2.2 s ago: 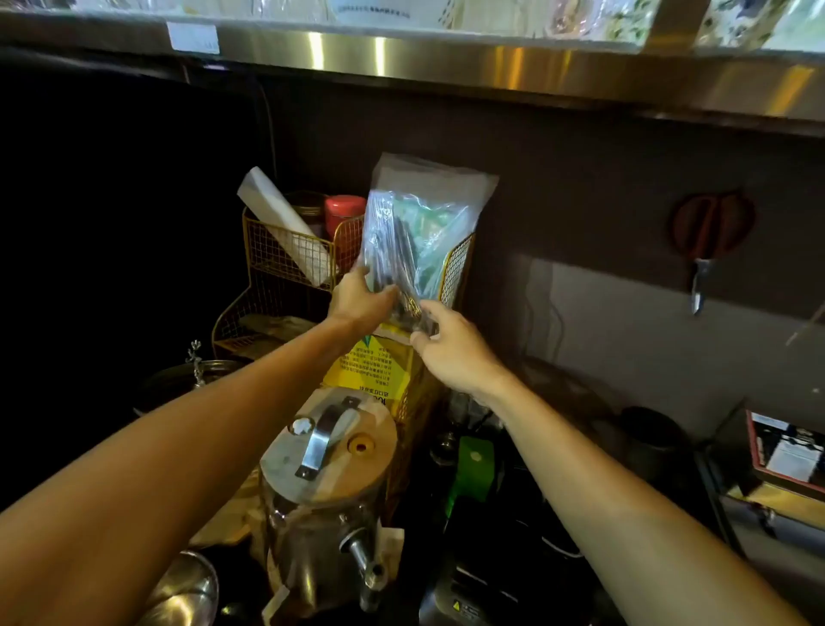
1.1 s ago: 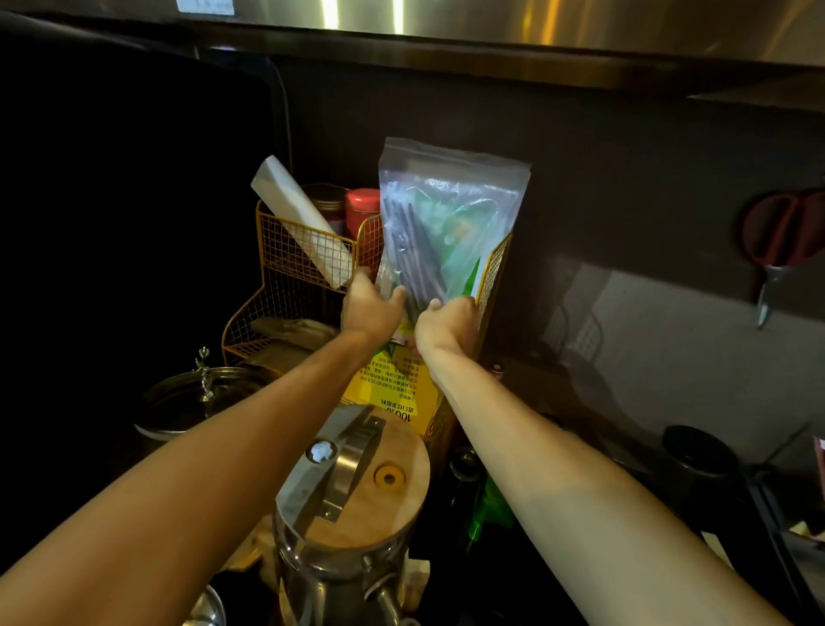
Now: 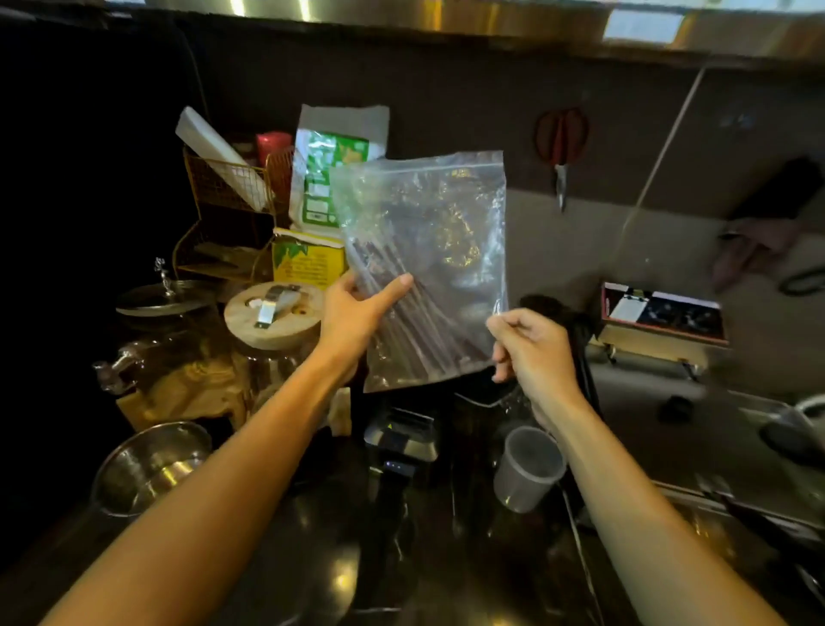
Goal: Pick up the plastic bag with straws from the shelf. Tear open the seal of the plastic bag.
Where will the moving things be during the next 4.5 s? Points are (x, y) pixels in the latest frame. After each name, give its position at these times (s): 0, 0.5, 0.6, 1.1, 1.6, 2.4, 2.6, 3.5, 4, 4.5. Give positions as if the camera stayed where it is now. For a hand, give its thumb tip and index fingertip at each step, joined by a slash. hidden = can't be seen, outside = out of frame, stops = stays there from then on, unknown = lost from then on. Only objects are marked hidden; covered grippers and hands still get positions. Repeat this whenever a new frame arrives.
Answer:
clear zip plastic bag: (425, 268) (504, 414) (519, 453) (527, 551) (568, 589) (558, 552) (559, 553) (565, 592) (561, 583) (561, 573)
bunch of wrapped brown straws: (406, 310) (483, 444) (500, 484) (509, 584) (547, 587) hidden hidden outside hidden hidden
left hand: (406, 282)/(395, 274) (489, 439)/(481, 422) (503, 471)/(492, 452) (503, 551)/(503, 534) (545, 602)/(555, 558) (554, 573)/(559, 571) (551, 572)/(556, 587) (568, 562)/(571, 590) (553, 561)/(555, 587) (548, 560)/(541, 579)
right hand: (492, 322)/(488, 335) (554, 477)/(552, 490) (564, 504)/(562, 512) (590, 590)/(589, 590) (579, 520)/(565, 559) (550, 533)/(550, 570) (556, 537)/(557, 572) (574, 551)/(579, 588) (571, 554)/(574, 586) (584, 566)/(592, 600)

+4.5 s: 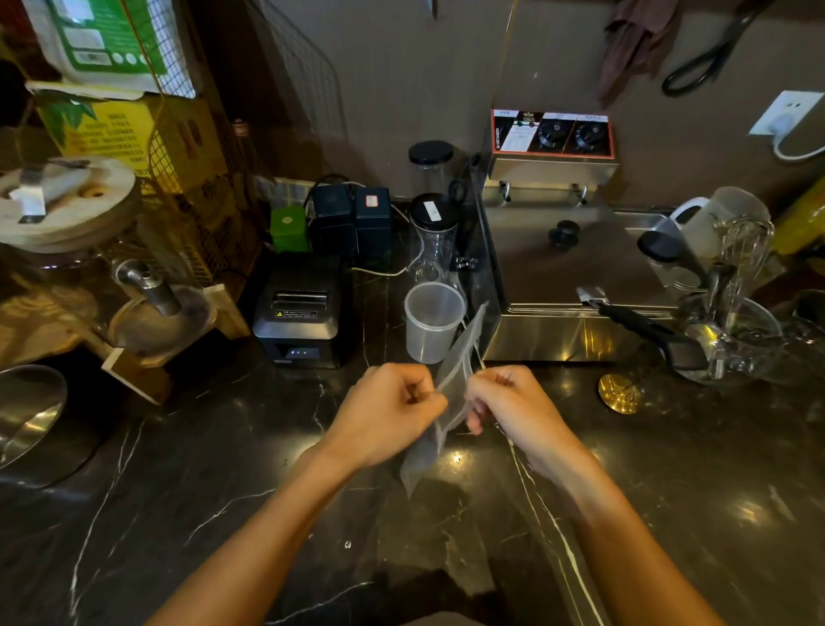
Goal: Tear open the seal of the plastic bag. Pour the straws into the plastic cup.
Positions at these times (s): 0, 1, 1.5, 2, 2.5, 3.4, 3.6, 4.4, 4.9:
clear zip plastic bag: (446, 403) (434, 398) (439, 401) (425, 401) (428, 405) (494, 295) (492, 282) (489, 253) (480, 231)
bunch of wrapped brown straws: hidden (428, 415) (427, 414) (421, 422) (423, 437) (513, 331) (515, 311) (510, 277) (490, 264)
left hand: (435, 395)/(428, 412) (412, 362)/(410, 355) (421, 371)/(421, 377) (422, 359)/(408, 328) (430, 375)/(437, 377) (399, 261)/(405, 258) (397, 264)/(403, 266) (404, 282)/(410, 287) (403, 286)/(412, 295)
right hand: (468, 390)/(473, 417) (464, 373)/(478, 396) (476, 342)/(489, 373) (473, 358)/(482, 387) (520, 369)/(508, 385) (566, 346)/(554, 334) (564, 319)/(551, 313) (565, 246)/(559, 253) (560, 197)/(547, 198)

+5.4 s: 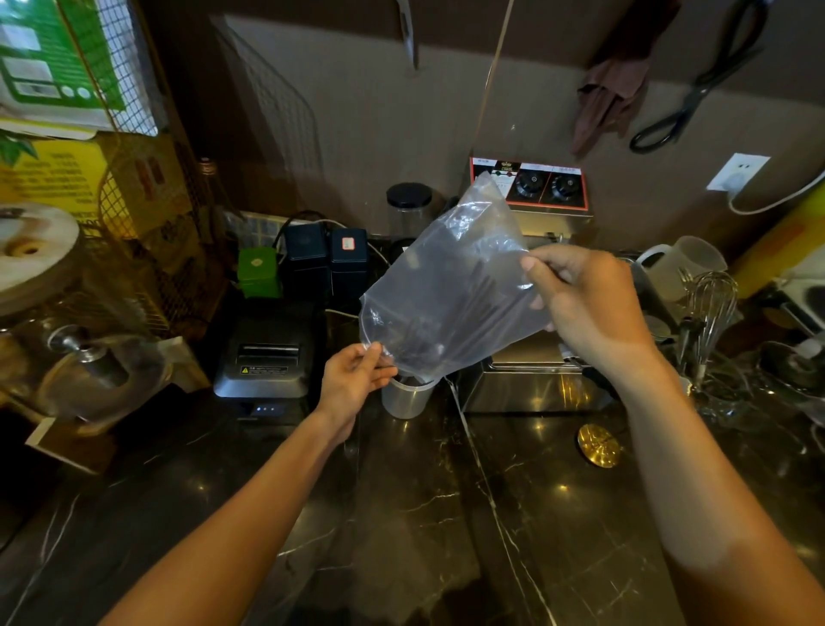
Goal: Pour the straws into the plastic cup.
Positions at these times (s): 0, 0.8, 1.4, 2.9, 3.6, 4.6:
clear zip plastic bag: (454, 287) (438, 267) (437, 263) (488, 207) (439, 428) (561, 505)
bunch of wrapped brown straws: (464, 323) (410, 355) (422, 352) stops
left hand: (375, 347)/(386, 357) (373, 341)/(383, 353) (369, 336)/(382, 347) (383, 307)/(397, 303) (361, 420)/(364, 428) (503, 493)/(496, 499)
right hand: (528, 255)/(511, 266) (498, 218)/(497, 225) (493, 221)/(504, 230) (633, 149)/(610, 147) (534, 426)/(523, 434) (626, 511)/(641, 519)

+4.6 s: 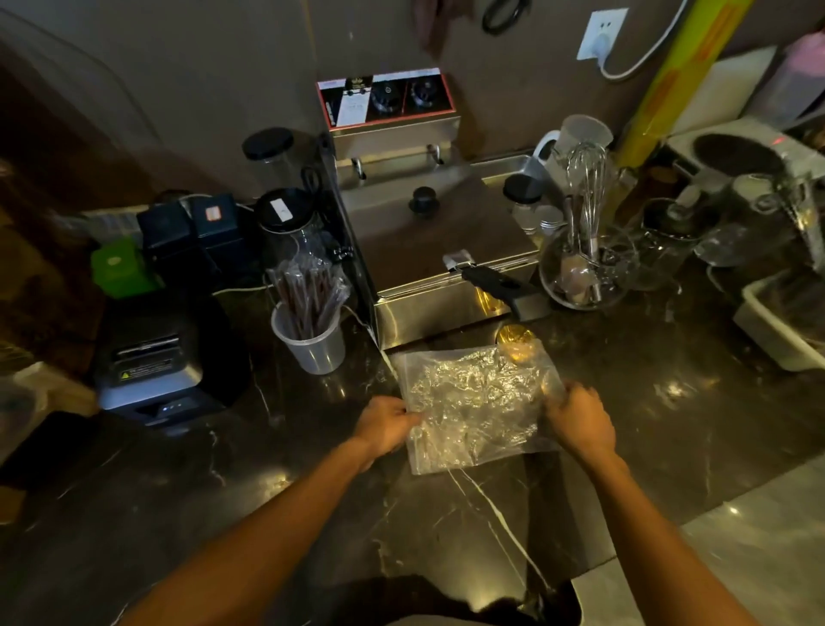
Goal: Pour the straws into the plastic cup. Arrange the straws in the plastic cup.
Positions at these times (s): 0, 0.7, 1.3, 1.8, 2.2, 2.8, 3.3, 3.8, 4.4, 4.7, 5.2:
clear zip plastic bag: (477, 407) (450, 408) stops
bunch of wrapped brown straws: (309, 303) (309, 303) (295, 326) (294, 379) (299, 377) (295, 381) (293, 381) (299, 380) (300, 379) (299, 377) (280, 390)
translucent plastic cup: (313, 339) (313, 339) (310, 374) (312, 421) stops
single wrapped brown straw: hidden hidden hidden hidden hidden hidden hidden hidden hidden (321, 363) (327, 340)
left hand: (424, 413)/(418, 420) (287, 330)/(271, 335) (284, 364)/(276, 350) (299, 416)/(268, 389) (323, 395)/(290, 353) (286, 376)/(284, 355) (292, 373)/(296, 368) (286, 375)/(286, 345) (292, 375)/(287, 349) (284, 379)/(274, 342) (285, 366)/(276, 325)
right hand: (541, 393)/(559, 396) (366, 358)/(372, 354) (328, 348)/(323, 344) (328, 396)/(324, 382) (312, 369)/(310, 349) (311, 373)/(312, 353) (296, 353)/(306, 357) (319, 358)/(326, 366) (323, 354)/(328, 361) (326, 328)/(326, 335) (330, 279)/(331, 266)

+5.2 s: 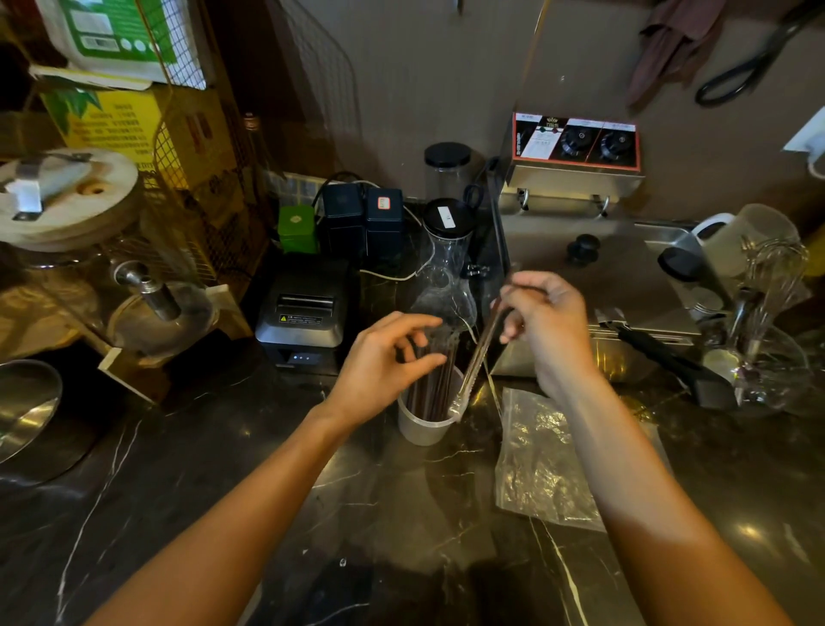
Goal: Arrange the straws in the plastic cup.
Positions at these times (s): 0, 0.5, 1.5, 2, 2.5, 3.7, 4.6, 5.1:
bunch of wrapped brown straws: (434, 382) (434, 382) (435, 373) (435, 373) (438, 372) (433, 351) (437, 321) (443, 321)
translucent plastic cup: (428, 414) (428, 414) (428, 414) (428, 414) (428, 414) (427, 390) (434, 360) (441, 362)
single wrapped brown straw: (480, 351) (458, 337) hidden hidden hidden hidden hidden hidden
left hand: (437, 362)/(441, 323) (457, 339)/(459, 331) (412, 359)/(407, 342) (418, 357)/(420, 355) (427, 370)/(432, 303) (406, 360)/(407, 354) (409, 335)/(409, 329) (403, 351)/(406, 367)
right hand: (504, 297)/(506, 286) (475, 333)/(465, 340) (449, 372)/(470, 379) (450, 368)/(464, 379) (458, 370)/(453, 299) (466, 362)/(461, 368) (469, 336)/(465, 335) (491, 391)/(492, 389)

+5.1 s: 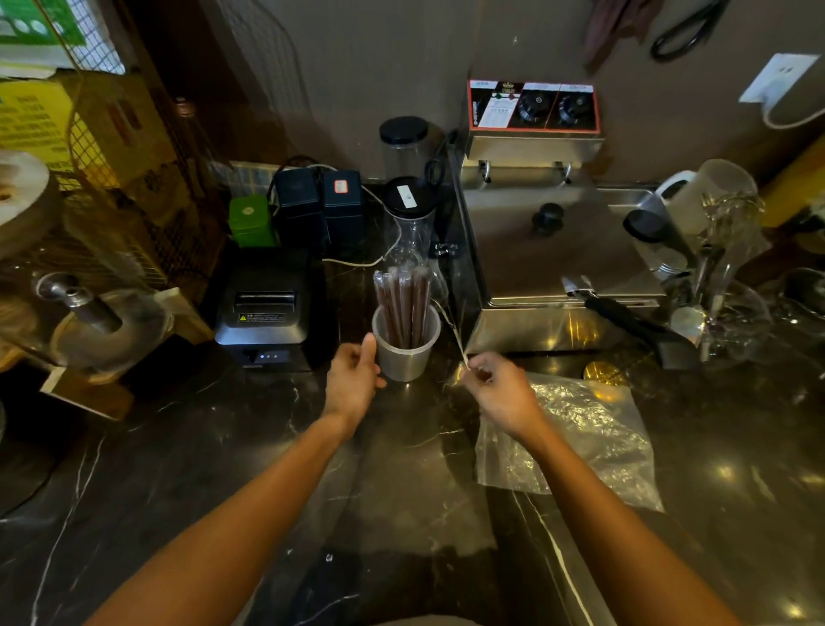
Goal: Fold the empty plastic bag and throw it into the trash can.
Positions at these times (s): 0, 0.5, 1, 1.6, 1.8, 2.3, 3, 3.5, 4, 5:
clear zip plastic bag: (571, 436) (564, 436) (569, 445) (463, 410) (459, 435) (454, 458) (451, 482) (449, 465) (448, 465) (446, 451)
left hand: (370, 339)/(376, 356) (487, 439)/(483, 446) (452, 424)/(460, 420) (434, 431)/(419, 431) (419, 431)/(416, 432) (431, 478)/(427, 477) (408, 469)/(415, 482) (411, 490)/(383, 402) (399, 451)/(400, 440) (416, 449)/(418, 443)
right hand: (464, 371)/(465, 368) (495, 492)/(501, 462) (513, 459)/(506, 460) (531, 360)/(512, 356) (493, 412)/(474, 412) (488, 460)/(482, 471) (496, 454)/(490, 464) (505, 440)/(497, 420) (500, 447)/(500, 452) (475, 437)/(469, 445)

